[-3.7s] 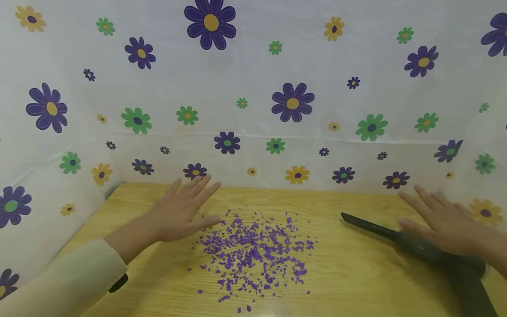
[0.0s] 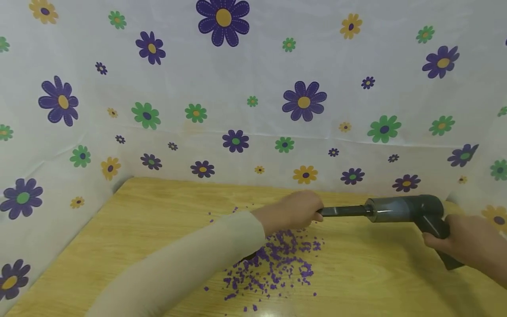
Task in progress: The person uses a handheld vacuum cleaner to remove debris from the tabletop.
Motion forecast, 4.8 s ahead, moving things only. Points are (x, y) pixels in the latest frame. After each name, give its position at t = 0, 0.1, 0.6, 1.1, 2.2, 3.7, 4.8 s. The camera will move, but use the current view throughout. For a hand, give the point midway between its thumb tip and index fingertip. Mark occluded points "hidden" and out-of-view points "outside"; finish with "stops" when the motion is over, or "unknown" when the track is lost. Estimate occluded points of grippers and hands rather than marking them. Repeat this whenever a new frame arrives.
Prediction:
black handheld vacuum cleaner: (398, 210) (392, 205) (364, 189) (338, 186) (322, 196) (321, 187) (303, 188)
left hand: (307, 216) (302, 213) (278, 196) (257, 194) (248, 197) (253, 194) (238, 202)
right hand: (417, 235) (412, 230) (381, 213) (350, 206) (324, 212) (326, 203) (311, 197)

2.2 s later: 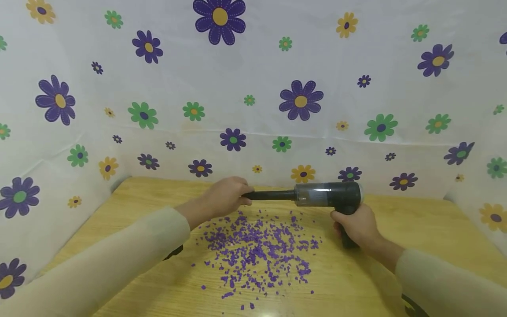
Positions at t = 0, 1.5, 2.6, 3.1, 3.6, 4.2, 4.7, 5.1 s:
black handheld vacuum cleaner: (319, 195) (319, 186) (301, 187) (310, 190) (313, 192) (306, 191) (295, 188) (288, 189)
left hand: (245, 196) (251, 193) (236, 201) (242, 209) (245, 212) (239, 208) (230, 205) (223, 209)
right hand: (322, 211) (323, 202) (309, 196) (316, 198) (319, 199) (312, 197) (302, 195) (296, 196)

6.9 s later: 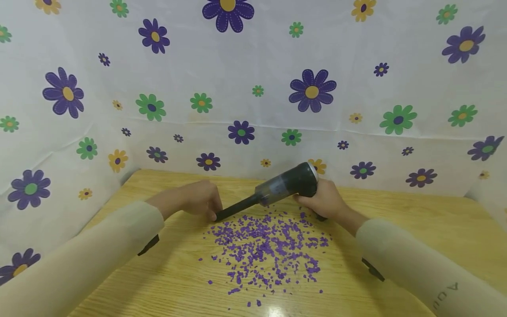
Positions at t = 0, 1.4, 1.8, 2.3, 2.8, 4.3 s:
black handheld vacuum cleaner: (278, 188) (299, 190) (307, 192) (318, 192) (331, 193) (378, 205)
left hand: (213, 215) (229, 215) (235, 213) (243, 211) (255, 211) (291, 221)
right hand: (289, 193) (304, 192) (313, 193) (323, 195) (336, 198) (380, 209)

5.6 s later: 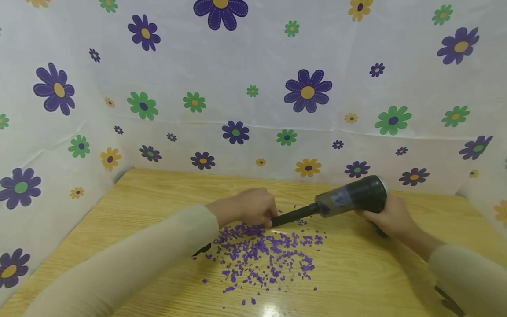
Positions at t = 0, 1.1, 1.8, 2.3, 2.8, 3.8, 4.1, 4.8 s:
black handheld vacuum cleaner: (341, 200) (338, 202) (323, 199) (314, 200) (316, 200) (337, 206) (329, 205) (312, 202)
left hand: (264, 220) (261, 222) (248, 220) (240, 223) (242, 226) (259, 230) (253, 230) (237, 228)
right hand: (346, 202) (342, 204) (328, 200) (320, 198) (320, 199) (342, 205) (335, 205) (317, 200)

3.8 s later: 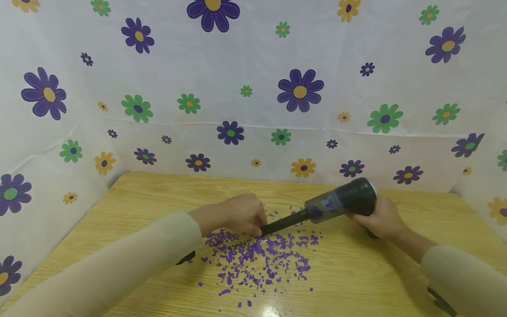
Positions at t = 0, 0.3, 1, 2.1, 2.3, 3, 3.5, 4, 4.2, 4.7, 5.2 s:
black handheld vacuum cleaner: (331, 204) (323, 204) (306, 201) (276, 201) (275, 200) (292, 196) (302, 193) (318, 194) (324, 195) (343, 198) (369, 204)
left hand: (254, 230) (248, 230) (232, 228) (207, 229) (205, 226) (221, 217) (231, 212) (245, 208) (249, 207) (265, 209) (282, 211)
right hand: (336, 203) (330, 203) (312, 199) (284, 201) (282, 200) (298, 197) (308, 196) (323, 198) (329, 199) (347, 203) (373, 208)

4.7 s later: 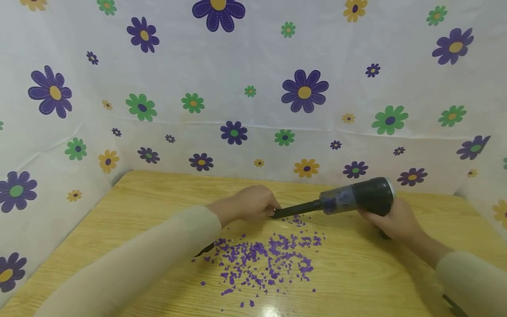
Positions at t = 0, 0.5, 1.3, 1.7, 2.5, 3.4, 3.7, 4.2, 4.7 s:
black handheld vacuum cleaner: (346, 199) (373, 205) (394, 213) (384, 210) (397, 210) (390, 206) (393, 202) (381, 197) (362, 193)
left hand: (267, 209) (284, 212) (299, 218) (292, 216) (299, 211) (295, 208) (302, 205) (293, 203) (277, 205)
right hand: (350, 205) (376, 209) (396, 217) (388, 217) (400, 217) (394, 211) (396, 207) (385, 202) (368, 199)

